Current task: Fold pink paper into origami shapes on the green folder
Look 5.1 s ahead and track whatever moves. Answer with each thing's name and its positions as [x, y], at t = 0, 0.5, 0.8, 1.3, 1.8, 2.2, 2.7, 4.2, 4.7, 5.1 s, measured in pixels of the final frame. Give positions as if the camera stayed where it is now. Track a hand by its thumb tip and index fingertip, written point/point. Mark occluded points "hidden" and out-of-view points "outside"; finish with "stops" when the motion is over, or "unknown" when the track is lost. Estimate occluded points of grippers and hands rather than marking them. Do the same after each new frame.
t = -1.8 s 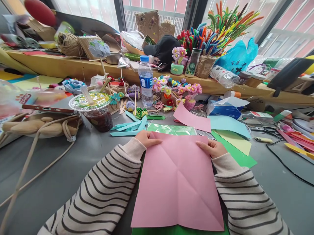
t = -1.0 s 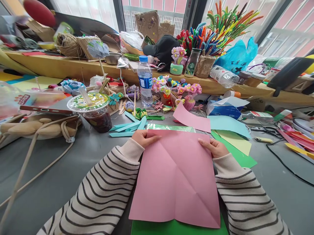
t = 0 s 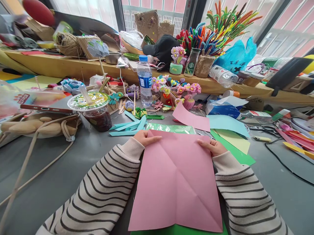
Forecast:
creased pink square paper: [177, 175] [175, 175] [174, 175] [174, 182] [175, 186] stops
left hand: [163, 138]/[155, 144] [163, 140]/[163, 137] [164, 141]/[164, 140] [161, 149]/[167, 129] [172, 150]/[172, 147] [175, 148]/[175, 148] [178, 147]/[178, 149] stops
right hand: [197, 141]/[198, 143] [197, 143]/[196, 139] [189, 142]/[187, 136] [177, 145]/[179, 149] [178, 147]/[178, 150] [182, 147]/[181, 150] stops

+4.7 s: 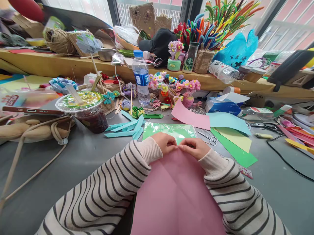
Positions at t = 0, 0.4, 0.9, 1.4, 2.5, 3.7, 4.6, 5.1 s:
left hand: [176, 148]/[175, 149] [177, 147]/[176, 149] [178, 147]/[177, 148] [177, 146]/[177, 148] [178, 147]/[177, 148] [177, 149]/[174, 149] [178, 149]/[177, 149] [171, 148]/[169, 142]
right hand: [179, 146]/[179, 150] [180, 146]/[179, 149] [180, 146]/[180, 149] [180, 146]/[179, 149] [180, 147]/[179, 150] [179, 147]/[178, 150] [180, 148]/[179, 151] [186, 145]/[187, 146]

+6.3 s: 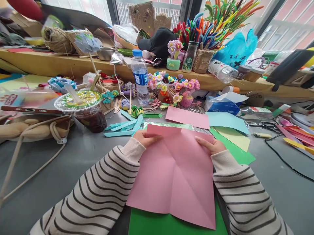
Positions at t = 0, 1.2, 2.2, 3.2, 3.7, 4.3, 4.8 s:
creased pink square paper: [175, 168] [176, 169] [176, 165] [177, 162] [176, 164] [176, 163] [177, 161]

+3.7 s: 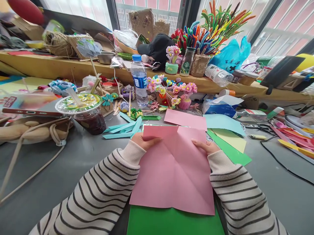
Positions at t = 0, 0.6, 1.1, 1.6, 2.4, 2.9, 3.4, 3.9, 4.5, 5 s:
creased pink square paper: [175, 165] [174, 165] [175, 162] [175, 160] [175, 158] [175, 156] [176, 152] stops

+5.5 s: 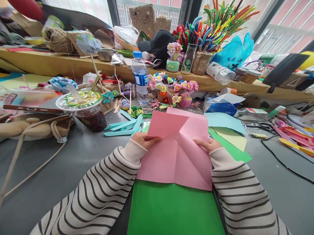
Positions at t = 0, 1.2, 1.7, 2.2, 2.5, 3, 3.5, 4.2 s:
creased pink square paper: [177, 148] [177, 145] [178, 138] [172, 147] [170, 152] [171, 151] [167, 173] [154, 148]
left hand: [163, 139]/[161, 135] [162, 138]/[159, 139] [159, 137]/[156, 142] [166, 145]/[163, 149] [160, 132]/[163, 141] [164, 139]/[164, 142] [179, 145]/[176, 148] [150, 126]/[149, 129]
right hand: [193, 139]/[195, 143] [193, 140]/[196, 144] [199, 135]/[197, 139] [185, 140]/[183, 140] [184, 141]/[186, 147] [185, 142]/[184, 145] [177, 151]/[175, 155] [189, 147]/[187, 148]

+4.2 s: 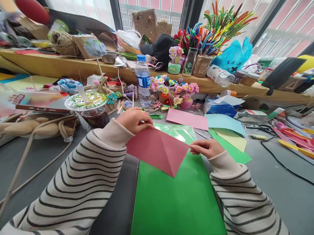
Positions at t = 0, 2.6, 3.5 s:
creased pink square paper: [156, 148] [183, 154] [185, 158]
left hand: [153, 126]/[152, 129] [189, 157]/[173, 131] [201, 166]/[173, 130]
right hand: [190, 147]/[188, 147] [195, 139]/[184, 138] [194, 139]/[179, 137]

